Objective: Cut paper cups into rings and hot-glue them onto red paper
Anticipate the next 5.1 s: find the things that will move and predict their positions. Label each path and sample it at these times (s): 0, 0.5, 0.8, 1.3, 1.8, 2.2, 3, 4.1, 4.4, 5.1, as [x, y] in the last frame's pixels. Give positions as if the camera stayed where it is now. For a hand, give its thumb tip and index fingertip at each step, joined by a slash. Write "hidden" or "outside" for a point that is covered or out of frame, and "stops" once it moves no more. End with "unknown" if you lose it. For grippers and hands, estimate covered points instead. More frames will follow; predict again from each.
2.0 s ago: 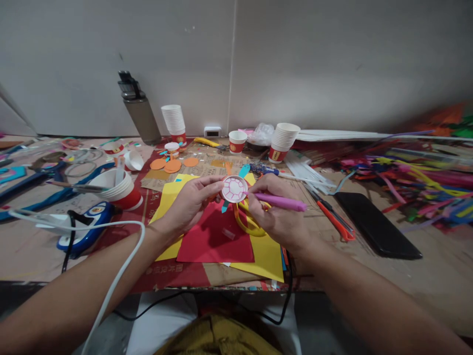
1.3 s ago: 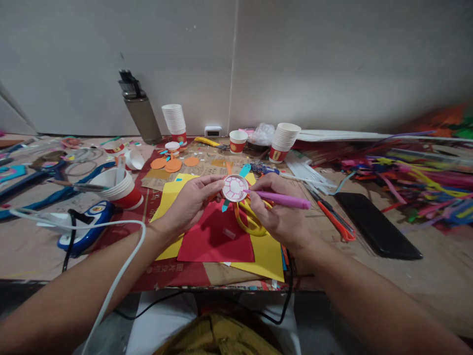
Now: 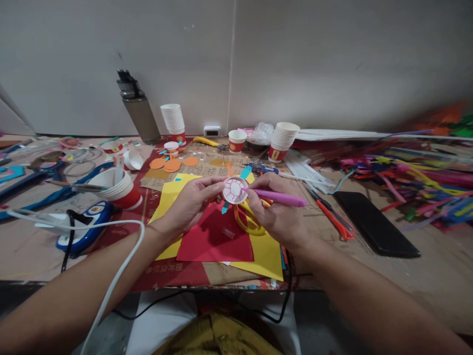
pink marker pen: [276, 197] [275, 197] [271, 197] [275, 189] [272, 190] [268, 193] [264, 197] [262, 200] [269, 197] [267, 195]
left hand: [227, 186]/[231, 180] [228, 185]/[231, 179] [229, 187]/[229, 180] [225, 188]/[221, 182] [227, 190]/[227, 184] stops
right hand: [247, 191]/[251, 194] [247, 189]/[250, 193] [246, 189]/[247, 189] [249, 184]/[249, 183] [247, 186]/[247, 183] [244, 187]/[243, 185] [242, 192]/[241, 189] [240, 195]/[239, 193] [244, 192]/[245, 192] [245, 190]/[246, 190]

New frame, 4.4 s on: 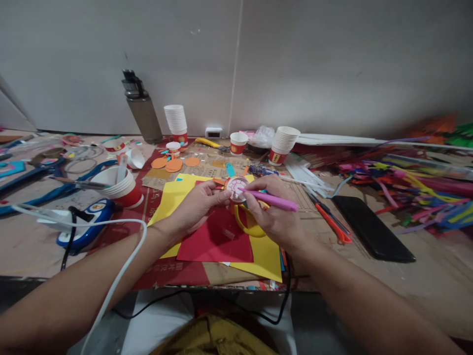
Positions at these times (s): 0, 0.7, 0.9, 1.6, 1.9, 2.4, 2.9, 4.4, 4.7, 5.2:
paper cup turtle with pink-patterned top: [236, 189] [236, 188] [235, 187] [235, 187] [236, 189] [234, 185] [216, 170] [203, 163] [205, 165] [226, 180]
pink marker pen: [270, 199] [268, 198] [266, 200] [269, 199] [269, 200] [282, 197] [290, 186] [241, 205] [239, 208] [239, 208]
left hand: [234, 193]/[232, 188] [232, 191]/[231, 187] [233, 191]/[232, 187] [232, 190]/[231, 186] [234, 193]/[233, 188] [229, 187]/[227, 186] [211, 169]/[208, 170] [196, 158]/[197, 160] [200, 161]/[200, 165] [220, 175]/[217, 173]
right hand: [245, 194]/[247, 193] [246, 192]/[248, 191] [244, 195]/[244, 195] [246, 192]/[249, 195] [245, 194]/[246, 193] [250, 189]/[251, 188] [258, 178]/[254, 172] [251, 193]/[239, 189] [248, 187]/[239, 180] [227, 184]/[231, 193]

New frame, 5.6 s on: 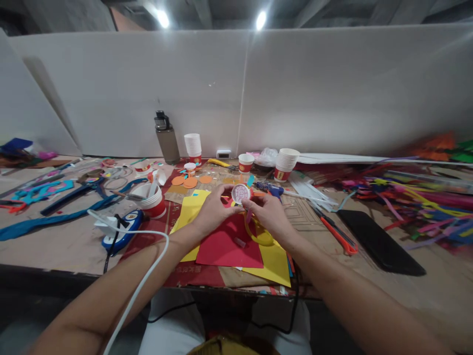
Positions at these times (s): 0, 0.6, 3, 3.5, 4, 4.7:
paper cup turtle with pink-patterned top: [241, 195] [239, 196] hidden [186, 166] stops
right hand: [241, 200]/[240, 199] [239, 202]/[239, 199] [242, 219]/[237, 211] stops

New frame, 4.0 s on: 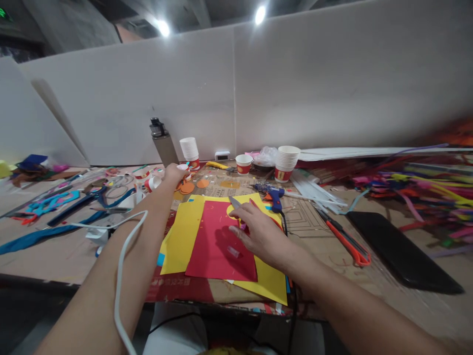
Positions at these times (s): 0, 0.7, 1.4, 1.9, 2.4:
left hand: [192, 175]/[183, 172] [191, 180]/[182, 174] [193, 181]/[190, 169] [195, 182]/[194, 169] [181, 160]/[181, 161]

